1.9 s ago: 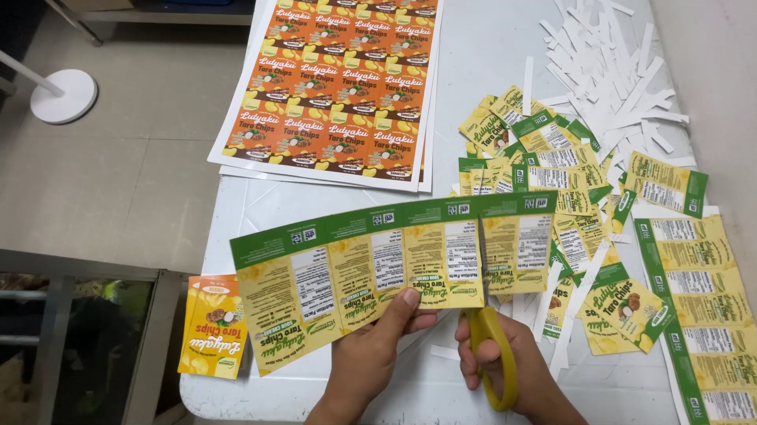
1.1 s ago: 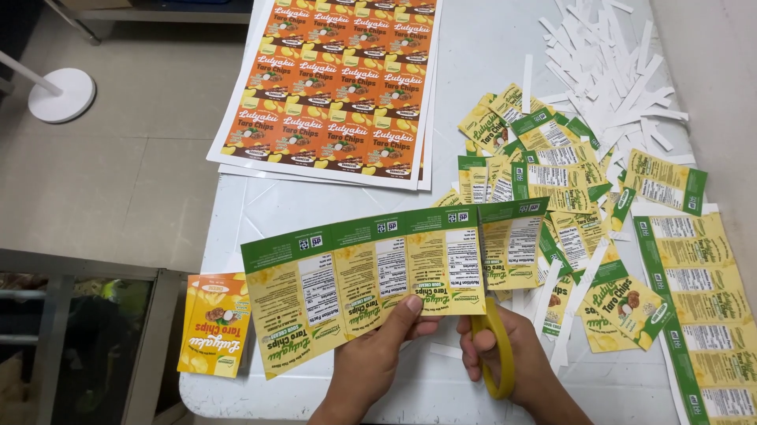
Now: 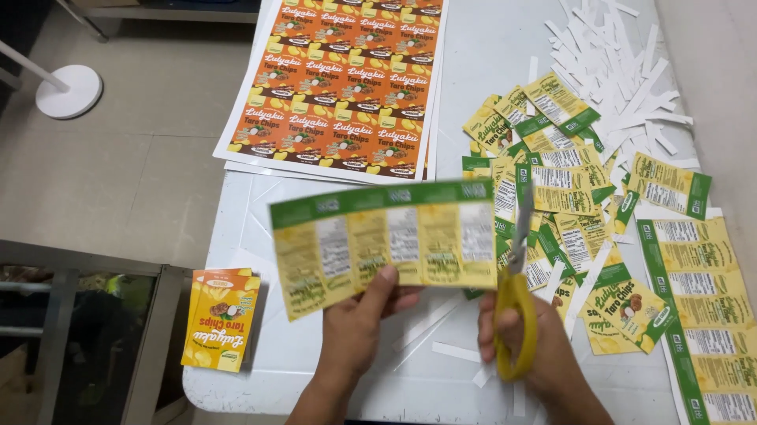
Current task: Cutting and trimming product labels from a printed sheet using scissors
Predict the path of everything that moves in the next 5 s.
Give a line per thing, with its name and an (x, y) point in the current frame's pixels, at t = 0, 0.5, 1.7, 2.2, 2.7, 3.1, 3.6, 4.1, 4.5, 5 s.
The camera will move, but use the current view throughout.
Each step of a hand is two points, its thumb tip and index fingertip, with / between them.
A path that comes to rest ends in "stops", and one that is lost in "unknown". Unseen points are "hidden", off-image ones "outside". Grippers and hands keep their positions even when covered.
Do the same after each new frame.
yellow-handled scissors: (515, 287) (466, 329) (473, 323) (472, 320) (471, 319) (478, 316) (478, 316) (487, 316) stops
yellow-green label strip with trimmed ends: (384, 242) (398, 213) (418, 224) (418, 224) (418, 223) (432, 241) (433, 242) (439, 259) (441, 258) (436, 263)
left hand: (390, 270)/(398, 265) (412, 245)/(440, 261) (432, 258)/(454, 270) (431, 259)/(451, 265) (432, 259)/(451, 263) (440, 275)/(450, 280) (440, 278)/(451, 284) (446, 291)/(452, 286) (449, 291)/(454, 280) (448, 296)/(453, 286)
right hand: (494, 312)/(478, 316) (483, 370)/(442, 349) (476, 355)/(450, 340) (457, 351)/(451, 342) (455, 349)/(452, 345) (487, 349)/(453, 339) (464, 346)/(456, 340) (493, 347)/(458, 336) (491, 347)/(460, 337) (489, 341)/(461, 333)

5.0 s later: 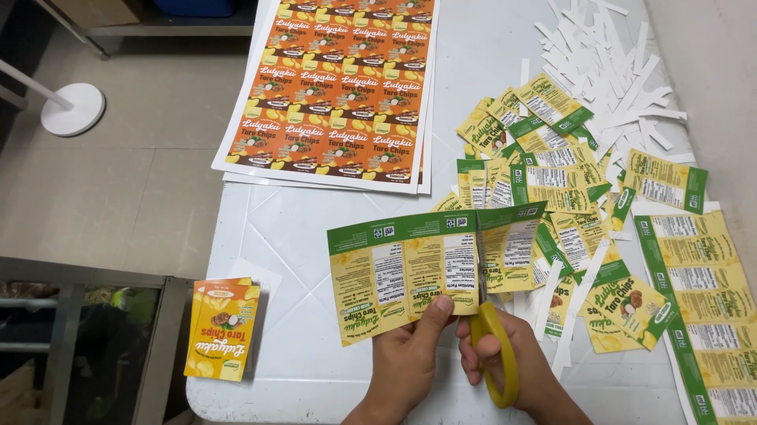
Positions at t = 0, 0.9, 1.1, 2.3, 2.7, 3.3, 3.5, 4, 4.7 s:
yellow-handled scissors: (487, 313) (481, 309) (480, 309) (467, 327) (471, 323) stops
yellow-green label strip with trimmed ends: (432, 267) (403, 271) (403, 271) (436, 197) (449, 210) (449, 210) (448, 209) (447, 209) (455, 214)
single yellow-green label: (511, 248) (496, 245) (496, 245) (564, 160) stops
left hand: (444, 299)/(449, 290) (443, 298)/(443, 283) (443, 300)/(445, 287) (414, 245)/(422, 227) (430, 258)/(441, 247) (430, 257)/(441, 246) (429, 256)/(441, 244) (430, 256)/(441, 242) (426, 257)/(434, 246)
right hand: (487, 343)/(460, 336) (462, 335)/(458, 334) (463, 327)/(458, 334) (465, 381)/(447, 352) (487, 361)/(445, 343) (486, 356)/(445, 341) (477, 354)/(449, 342) (467, 349)/(451, 343) (460, 346)/(458, 348)

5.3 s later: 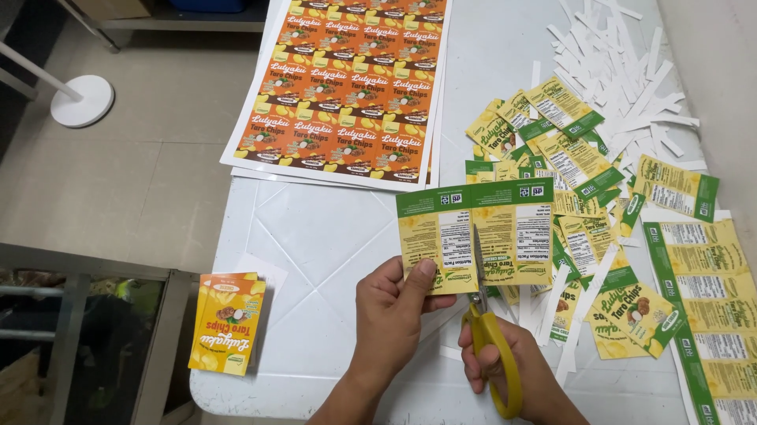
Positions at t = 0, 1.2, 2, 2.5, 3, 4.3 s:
yellow-handled scissors: (485, 321) (494, 323) (498, 318) (494, 305) (509, 305) (684, 378)
yellow-green label strip with trimmed ends: (475, 236) (481, 254) (474, 261) (448, 265) (435, 255) (627, 167)
single yellow-green label: hidden (522, 248) (520, 251) (582, 193) stops
left hand: (431, 262)/(444, 256) (440, 279)/(455, 275) (444, 284)/(459, 281) (441, 282)/(455, 279) (429, 278)/(443, 269) (651, 286)/(631, 271)
right hand: (486, 351)/(461, 345) (498, 349)/(465, 342) (499, 341)/(456, 330) (477, 326)/(467, 333) (516, 331)/(480, 333) (700, 419)/(622, 385)

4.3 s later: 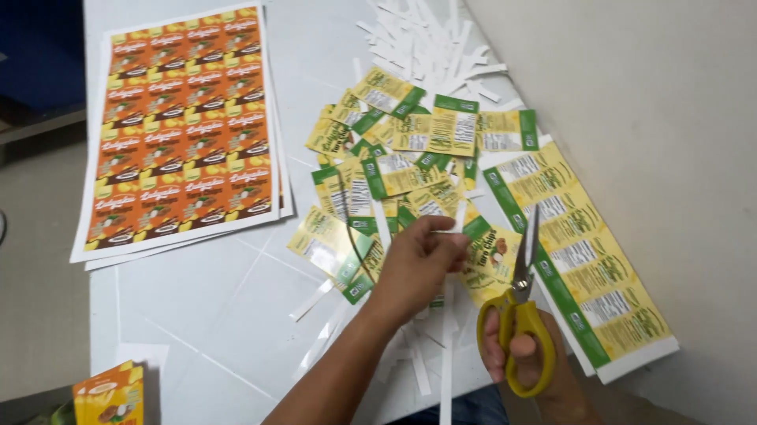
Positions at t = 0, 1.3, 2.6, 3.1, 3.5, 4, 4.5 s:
yellow-handled scissors: (519, 307) (728, 405) (750, 394) (648, 360) (558, 330) (434, 289) (386, 307)
yellow-green label strip with white margin: (574, 254) (585, 254) (608, 281) (643, 305) (453, 282) (203, 251) (205, 266)
left hand: (464, 238)/(458, 227) (605, 315)/(568, 308) (590, 342)/(579, 323) (570, 298)/(560, 283) (376, 314)/(406, 248) (199, 281)/(196, 247) (216, 290)/(212, 260)
right hand: (524, 343)/(487, 331) (661, 381)/(662, 377) (724, 387)/(715, 372) unknown

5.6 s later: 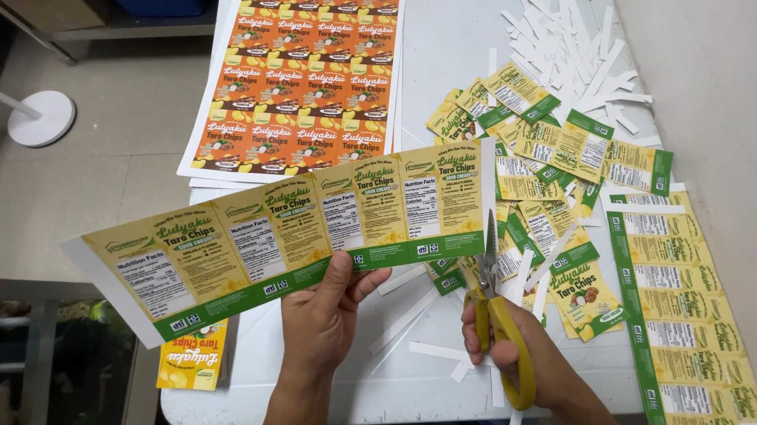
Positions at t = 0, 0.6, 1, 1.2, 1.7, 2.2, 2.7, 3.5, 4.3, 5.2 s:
yellow-green label strip with white margin: (312, 228) (312, 230) (311, 229) (312, 229) (311, 229) (313, 230) (313, 232) (309, 238) (319, 257) (331, 269)
left hand: (342, 259)/(309, 218) (342, 261)/(306, 221) (341, 260)/(320, 222) (341, 261)/(321, 223) (342, 261)/(317, 223) (343, 260)/(324, 225) (343, 260)/(323, 227) (337, 266)/(317, 234) (346, 284)/(329, 253) (355, 295)/(346, 267)
right hand: (517, 351)/(464, 324) (512, 350)/(465, 326) (498, 344)/(467, 330) (492, 341)/(468, 330) (472, 333)/(469, 330) (469, 337)/(469, 331) (466, 340)/(469, 333) (472, 357)/(462, 334) (466, 331)/(462, 331) (474, 320)/(463, 322)

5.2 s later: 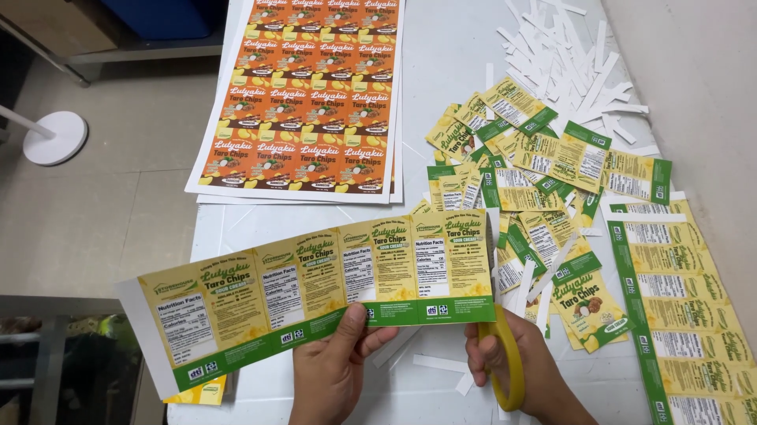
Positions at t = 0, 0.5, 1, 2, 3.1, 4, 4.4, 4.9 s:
yellow-handled scissors: (500, 319) (498, 314) (498, 312) (506, 308) (456, 334) (459, 334) stops
yellow-green label strip with white margin: (334, 283) (334, 284) (336, 284) (325, 263) (346, 247) (351, 252) stops
thin white paper trimming: hidden (491, 248) (494, 254) (525, 169) stops
left hand: (358, 309)/(348, 281) (358, 311)/(352, 287) (356, 310)/(348, 283) (348, 290)/(347, 260) (379, 267)/(401, 284) (381, 272)/(412, 286) stops
right hand: (476, 333)/(466, 335) (470, 334)/(464, 331) (475, 328)/(473, 333) (516, 339)/(478, 334) (480, 376)/(432, 353) (479, 371)/(436, 356) (468, 366)/(441, 358) (465, 366)/(444, 357)

